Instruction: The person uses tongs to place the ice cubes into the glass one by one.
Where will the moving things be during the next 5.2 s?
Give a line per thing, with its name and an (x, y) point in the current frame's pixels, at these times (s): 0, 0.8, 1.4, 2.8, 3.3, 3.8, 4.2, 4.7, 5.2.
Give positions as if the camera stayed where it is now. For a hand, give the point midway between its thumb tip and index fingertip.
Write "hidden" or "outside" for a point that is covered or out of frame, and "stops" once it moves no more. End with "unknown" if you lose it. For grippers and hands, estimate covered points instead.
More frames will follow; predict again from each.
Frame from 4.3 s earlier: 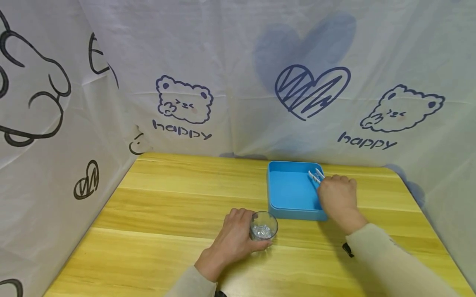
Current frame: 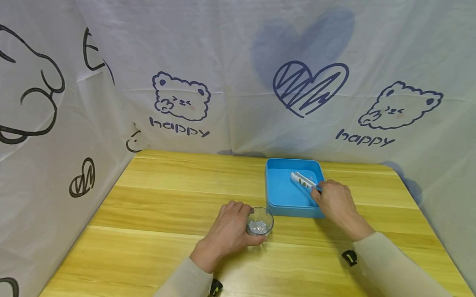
white tongs with gold handle: (308, 183) (308, 183) (300, 205) (286, 227) (285, 227) (285, 226) (283, 226) (288, 220) (291, 216)
clear ice cube: (295, 175) (294, 174) (277, 193) hidden hidden hidden hidden hidden hidden
right hand: (313, 191) (316, 196) (306, 214) (292, 232) unknown

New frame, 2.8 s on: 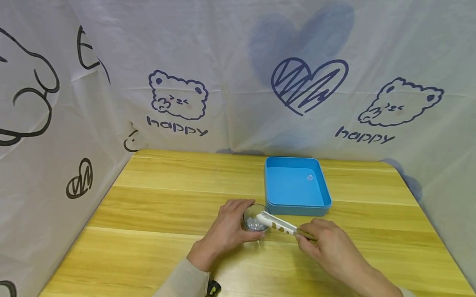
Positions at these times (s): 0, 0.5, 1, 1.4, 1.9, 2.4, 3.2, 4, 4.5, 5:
white tongs with gold handle: (285, 226) (284, 226) (284, 226) (283, 226) (287, 219) (290, 215) (291, 214) (300, 205) (321, 179) (322, 176)

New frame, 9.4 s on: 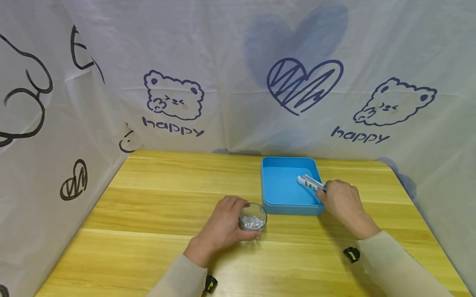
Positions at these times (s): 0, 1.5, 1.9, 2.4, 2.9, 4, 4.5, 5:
white tongs with gold handle: (313, 183) (312, 182) (311, 182) (312, 181) (312, 180) (309, 182) (293, 194) (280, 210)
clear ice cube: (303, 177) (302, 176) (301, 176) (301, 174) (300, 173) (292, 171) (274, 182) (259, 198)
right hand: (319, 192) (318, 190) (317, 190) (319, 190) (319, 190) (315, 193) (300, 204) (289, 219)

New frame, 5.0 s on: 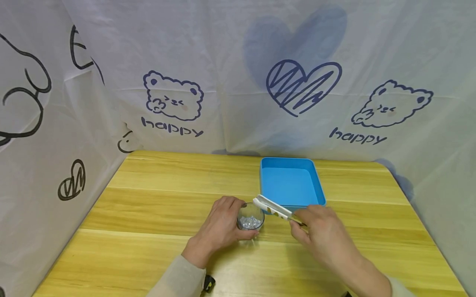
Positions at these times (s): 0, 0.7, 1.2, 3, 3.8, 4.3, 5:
white tongs with gold handle: (279, 210) (273, 215) (274, 215) (323, 184) (364, 189) (367, 192) (368, 196)
clear ice cube: (258, 199) (251, 206) (248, 216) stops
right hand: (288, 219) (282, 223) (284, 224) (328, 195) (364, 198) (367, 202) (368, 207)

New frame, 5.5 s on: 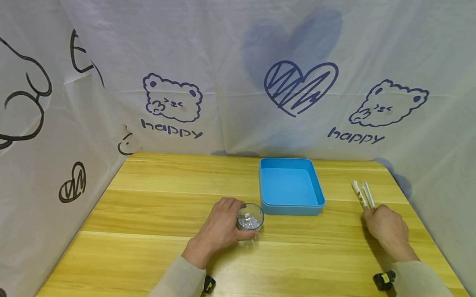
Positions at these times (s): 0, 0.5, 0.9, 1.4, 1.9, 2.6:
small clear glass: (250, 220) (250, 220) (250, 221) (250, 220) (245, 219) (228, 206)
clear ice cube: (248, 216) (248, 216) (248, 216) (248, 216) (243, 215) (226, 204)
left hand: (249, 216) (248, 217) (248, 216) (248, 216) (244, 215) (228, 203)
right hand: (363, 211) (360, 211) (359, 212) (359, 212) (358, 211) (352, 206)

